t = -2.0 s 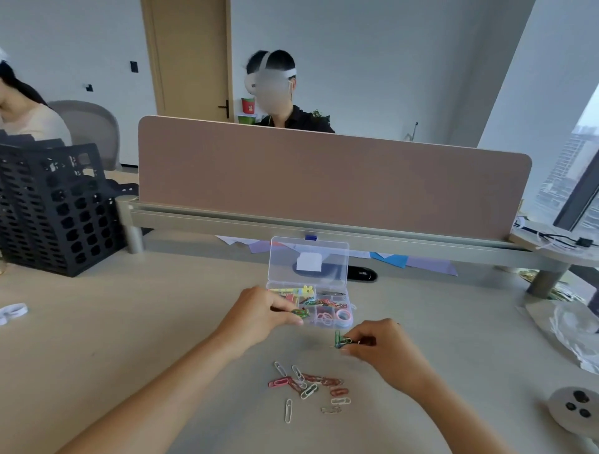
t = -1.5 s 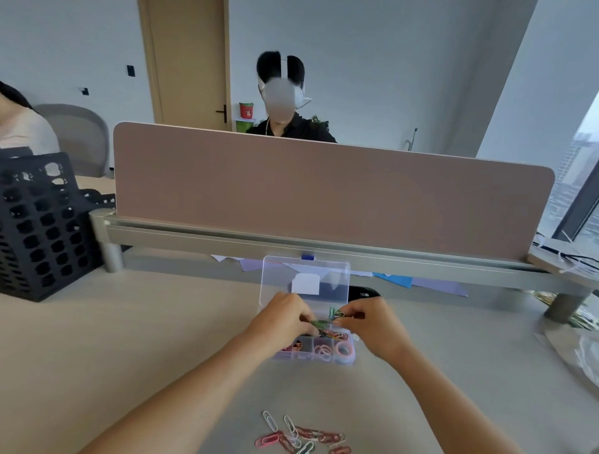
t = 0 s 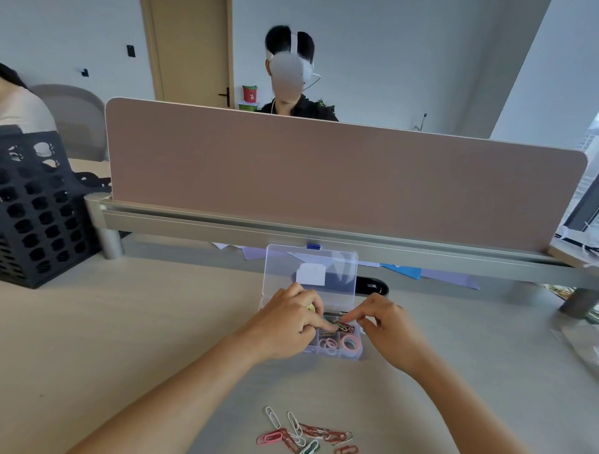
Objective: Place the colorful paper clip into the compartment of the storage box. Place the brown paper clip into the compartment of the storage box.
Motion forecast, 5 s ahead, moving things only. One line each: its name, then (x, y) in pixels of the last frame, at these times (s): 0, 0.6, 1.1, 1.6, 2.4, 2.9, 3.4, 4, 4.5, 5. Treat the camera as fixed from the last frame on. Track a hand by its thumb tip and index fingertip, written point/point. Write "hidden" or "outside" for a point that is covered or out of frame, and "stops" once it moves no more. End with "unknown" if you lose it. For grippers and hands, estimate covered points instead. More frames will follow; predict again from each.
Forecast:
bunch of red and white paper clips: (299, 434) (299, 434) (299, 434) (299, 434) (306, 430) (306, 444) (307, 448) (308, 453) (306, 450) (316, 451)
left hand: (311, 318)/(339, 323) (294, 315)/(322, 318) (291, 319)/(317, 313) (271, 404)/(285, 397) (288, 411)/(308, 403) outside/(301, 395) outside/(315, 408) outside/(308, 403) outside/(314, 404) (313, 451)/(314, 424)
right hand: (359, 318)/(341, 321) (360, 319)/(334, 316) (353, 333)/(330, 315) outside/(340, 441) (327, 422)/(298, 402) outside/(318, 413) outside/(306, 427) outside/(315, 421) outside/(319, 404) outside/(309, 425)

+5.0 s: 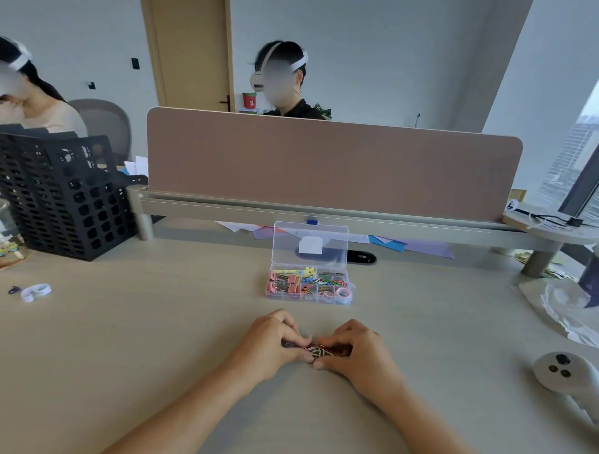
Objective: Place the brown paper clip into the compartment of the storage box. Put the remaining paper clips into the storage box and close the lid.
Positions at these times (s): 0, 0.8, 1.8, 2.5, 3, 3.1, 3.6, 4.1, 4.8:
bunch of red and white paper clips: (317, 352) (320, 332) (327, 279) stops
white paper clip: hidden hidden (323, 337) (323, 337) (323, 337) (323, 337) (325, 336) (317, 327) (315, 326)
silver paper clip: hidden hidden (348, 339) (348, 339) (348, 339) (348, 339) (349, 338) (331, 337) (327, 349)
left hand: (315, 356)/(315, 340) (312, 331)/(316, 325) (323, 280)/(325, 272) (318, 269)/(326, 266) (311, 275)/(327, 273) (318, 285)/(329, 284) (322, 335)/(324, 327) (312, 321)/(310, 323) (324, 312)/(328, 312)
right hand: (311, 364)/(312, 338) (334, 333)/(326, 326) (335, 281)/(329, 277) (342, 274)/(333, 276) (344, 283)/(332, 282) (340, 292)/(332, 292) (350, 341)/(351, 336) (337, 339)/(334, 335) (324, 342)/(319, 333)

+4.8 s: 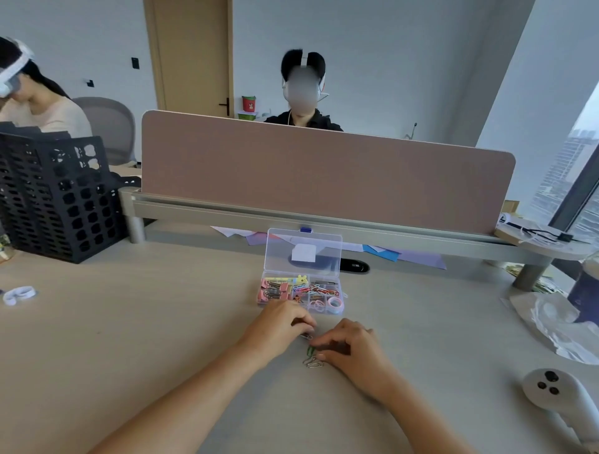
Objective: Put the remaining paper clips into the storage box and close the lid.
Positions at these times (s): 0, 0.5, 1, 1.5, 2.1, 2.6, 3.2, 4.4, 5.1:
white paper clip: (305, 336) (305, 336) (309, 336) (303, 341) (301, 361) (299, 364) (299, 363) (298, 338) hidden
green paper clip: (311, 351) (310, 355) (311, 343) (308, 347) (319, 361) (318, 369) hidden hidden hidden
silver paper clip: (315, 360) (312, 361) (317, 377) (317, 377) (317, 377) (318, 374) (311, 369) (317, 340) hidden
silver paper clip: (315, 364) (312, 364) (320, 380) (320, 380) (320, 380) (319, 375) (312, 370) (316, 341) (316, 342)
left hand: (314, 322)/(318, 322) (308, 342)/(310, 331) (310, 336)/(311, 334) (302, 338)/(302, 337) (298, 354)/(297, 355) (297, 354)/(297, 354) (293, 352)/(291, 346) (281, 328)/(293, 325) (312, 279)/(313, 280)
right hand: (313, 353)/(308, 344) (312, 358)/(303, 343) (324, 344)/(315, 337) (320, 350)/(307, 338) (322, 363)/(329, 361) (310, 384)/(313, 364) (316, 366)/(314, 362) (335, 336)/(323, 334) (328, 278)/(325, 279)

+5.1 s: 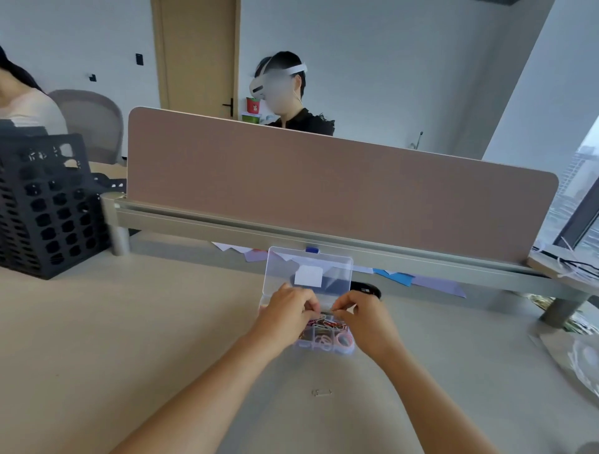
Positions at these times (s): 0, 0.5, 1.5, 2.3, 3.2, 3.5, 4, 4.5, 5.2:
clear plastic storage box: (308, 315) (308, 315) (308, 315) (308, 315) (307, 322) (307, 326) (304, 334) (305, 332) (305, 320)
silver paper clip: (322, 392) (322, 392) (319, 392) (337, 320) hidden hidden hidden hidden hidden
left hand: (318, 312)/(320, 313) (307, 306)/(330, 304) (289, 322)/(314, 321) (288, 314)/(306, 295) (265, 297)/(269, 263) (266, 286)/(268, 299) (260, 329)/(286, 308) (297, 356)/(298, 337) (296, 342)/(295, 334)
right hand: (337, 311)/(334, 312) (348, 318)/(336, 319) (327, 392)/(319, 383) (346, 325)/(340, 324) (338, 304)/(346, 284) (332, 303)/(337, 292) (311, 359)/(304, 340) (307, 363)/(304, 345) (313, 342)/(306, 338)

